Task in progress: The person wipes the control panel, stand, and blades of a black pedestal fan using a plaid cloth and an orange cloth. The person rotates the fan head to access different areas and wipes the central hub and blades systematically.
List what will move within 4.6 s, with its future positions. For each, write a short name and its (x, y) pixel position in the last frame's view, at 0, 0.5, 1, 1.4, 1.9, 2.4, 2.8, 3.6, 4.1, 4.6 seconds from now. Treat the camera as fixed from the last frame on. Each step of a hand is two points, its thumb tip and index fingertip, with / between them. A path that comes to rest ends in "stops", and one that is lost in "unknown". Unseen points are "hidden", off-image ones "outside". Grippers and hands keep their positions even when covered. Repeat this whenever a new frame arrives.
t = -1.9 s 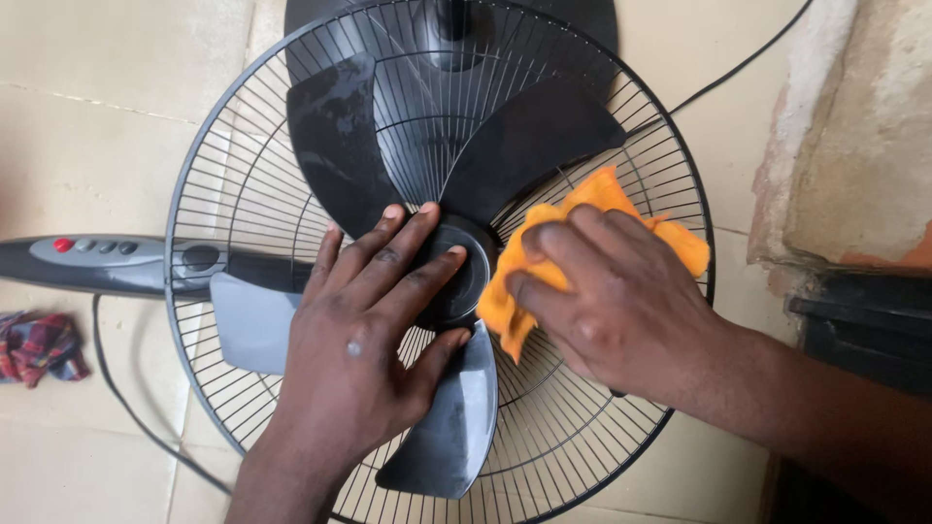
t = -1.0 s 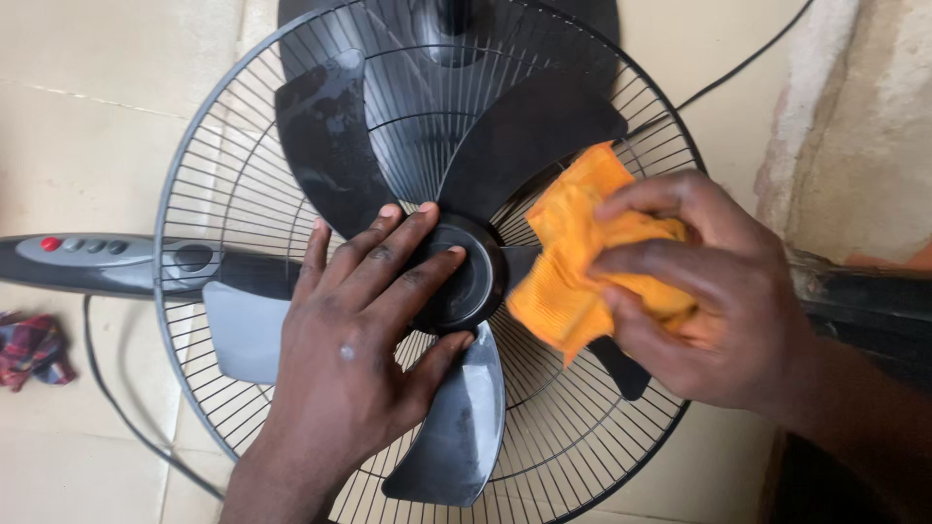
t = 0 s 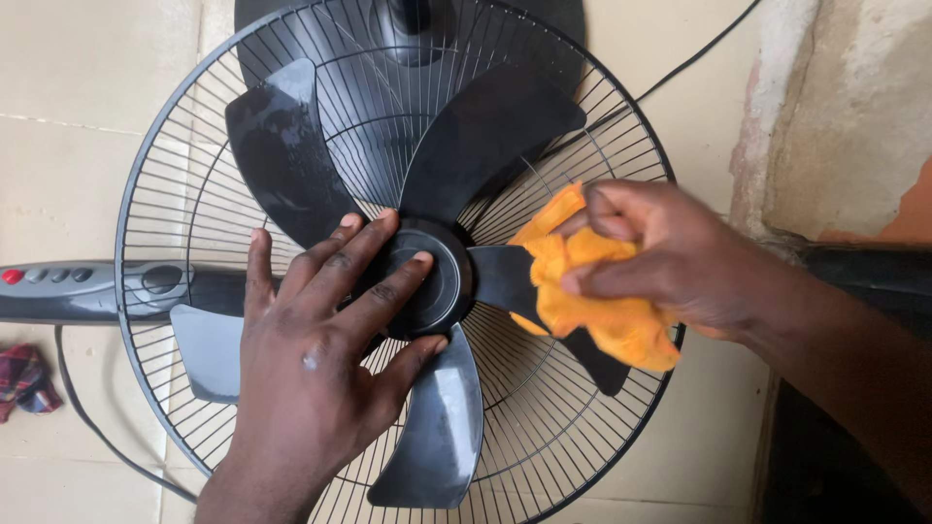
orange cloth: (597, 288) (597, 352) (659, 357) (772, 114) (522, 277) (664, 355) (566, 304) (625, 320) (593, 208) (453, 122)
black fan head with blades, grille and control column: (418, 277) (415, 280) (416, 271) (416, 284) (409, 272) (406, 281) (405, 278) (410, 270) (393, 277) (380, 291)
left hand: (433, 349)/(419, 267) (443, 341)/(416, 262) (443, 337)/(411, 258) (411, 357)/(432, 279) (427, 374)/(429, 301) (427, 353)/(432, 303) (425, 351)/(432, 303) (433, 343)/(427, 288) (428, 341)/(406, 286) (392, 364)/(397, 320)
right hand: (569, 281)/(602, 239) (583, 361)/(579, 260) (666, 346)/(684, 301) (740, 264)/(768, 177) (492, 248)/(504, 223) (641, 324)/(610, 277) (480, 259)/(486, 229) (586, 300)/(561, 212) (626, 176)/(637, 122) (418, 261)/(372, 198)

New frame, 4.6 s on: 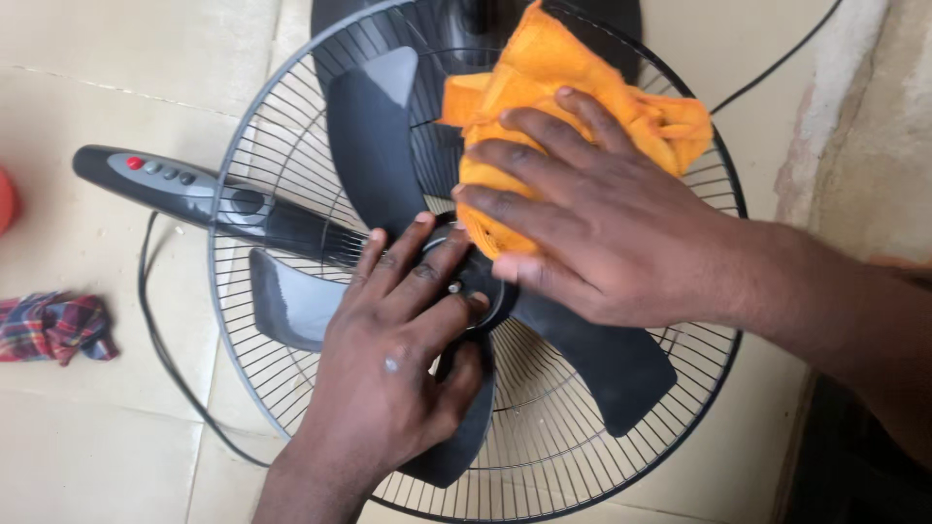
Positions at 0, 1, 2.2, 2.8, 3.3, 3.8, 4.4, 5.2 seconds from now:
orange cloth: (561, 124) (746, 311) (613, 263) (632, 221) (655, 255) (659, 320) (627, 224) (871, 143)
black fan head with blades, grille and control column: (463, 279) (470, 287) (469, 290) (474, 282) (475, 280) (472, 264) (488, 268) (486, 279)
left hand: (469, 351)/(478, 308) (506, 345)/(475, 296) (515, 348)/(488, 284) (518, 339)/(499, 267) (529, 337)/(491, 280) (516, 301)/(474, 248) (535, 322)/(498, 272) (501, 356)/(507, 321)
right hand: (509, 252)/(471, 190) (685, 272)/(721, 190) (574, 278)/(565, 253) (588, 232)/(589, 200) (607, 306)/(609, 201) (674, 354)/(643, 315) (604, 243)/(589, 169) (733, 258)/(721, 152)

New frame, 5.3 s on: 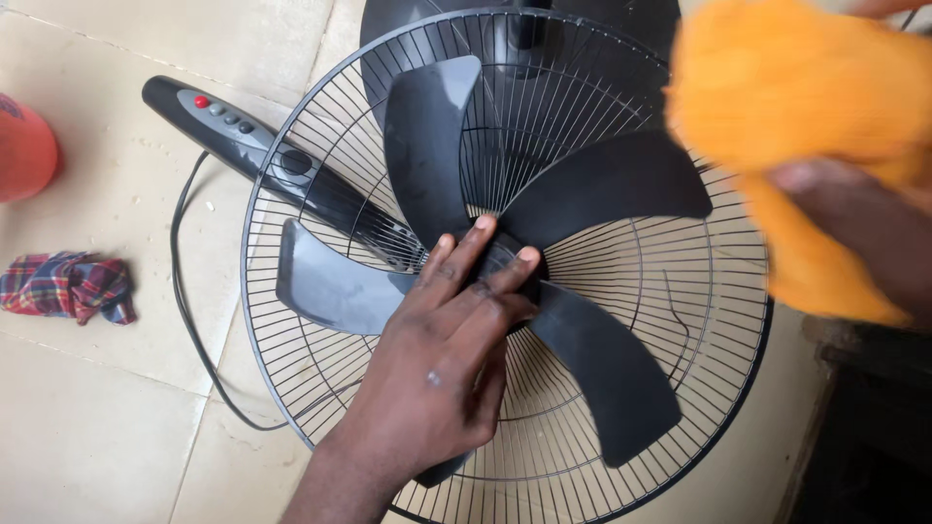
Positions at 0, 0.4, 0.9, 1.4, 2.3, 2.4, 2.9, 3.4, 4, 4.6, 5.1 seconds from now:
orange cloth: (794, 131) (559, 212) (463, 230) (566, 191) (665, 256) (733, 304) (709, 346) (467, 123) (425, 170) (445, 111) (388, 282)
black fan head with blades, grille and control column: (495, 277) (447, 310) (442, 315) (448, 299) (464, 306) (456, 306) (477, 308) (487, 306) (485, 302) (479, 306) (484, 294)
left hand: (492, 350)/(520, 315) (461, 385)/(468, 374) (505, 365)/(506, 367) (517, 358)/(517, 353) (521, 358)/(528, 328) (523, 361)/(530, 323) (554, 361)/(567, 316) (567, 361)/(576, 332) (569, 366)/(565, 347) (557, 367)/(555, 349) (575, 361)/(581, 349)
right hand: (716, 232)/(726, 135) (581, 240)/(557, 196) (487, 258)/(450, 216) (566, 203)/(570, 169) (679, 232)/(677, 209) (692, 258)/(684, 233) (651, 308)/(629, 290) (475, 145)/(439, 113) (464, 218)/(431, 194) (476, 114)/(440, 103) (421, 314)/(368, 303)

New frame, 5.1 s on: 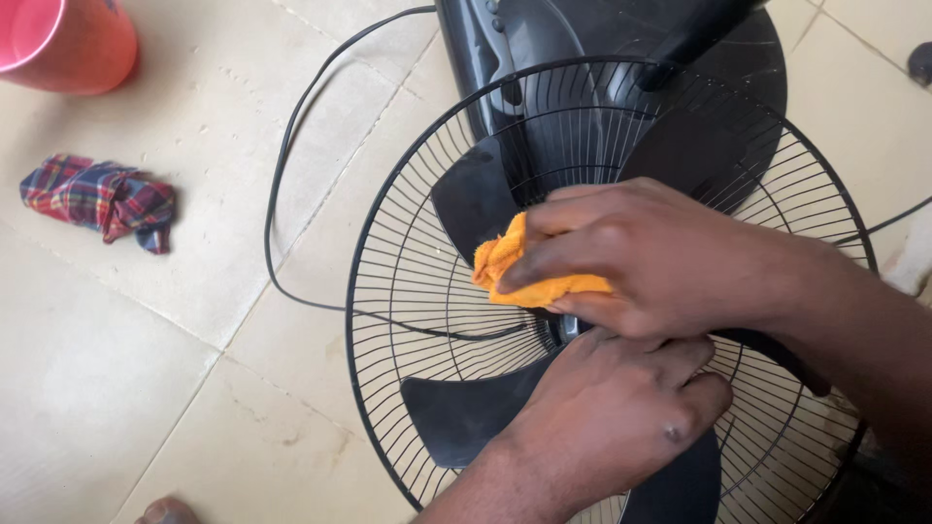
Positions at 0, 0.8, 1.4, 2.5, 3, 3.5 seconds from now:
orange cloth: (532, 269) (536, 189) (572, 291) (666, 252) (669, 255) (666, 241)
black fan head with blades, grille and control column: (604, 313) (620, 301) (621, 315) (620, 290) (613, 281) (613, 258)
left hand: (690, 408)/(696, 399) (724, 430)/(725, 424) (736, 450)/(766, 412) (552, 339)/(546, 261) (575, 319)/(550, 250) (588, 324)/(553, 239)
right hand: (552, 311)/(506, 283) (492, 153)/(465, 114) (637, 316)/(603, 320) (687, 302)/(644, 294) (630, 314)/(617, 297) (657, 259)/(647, 248)

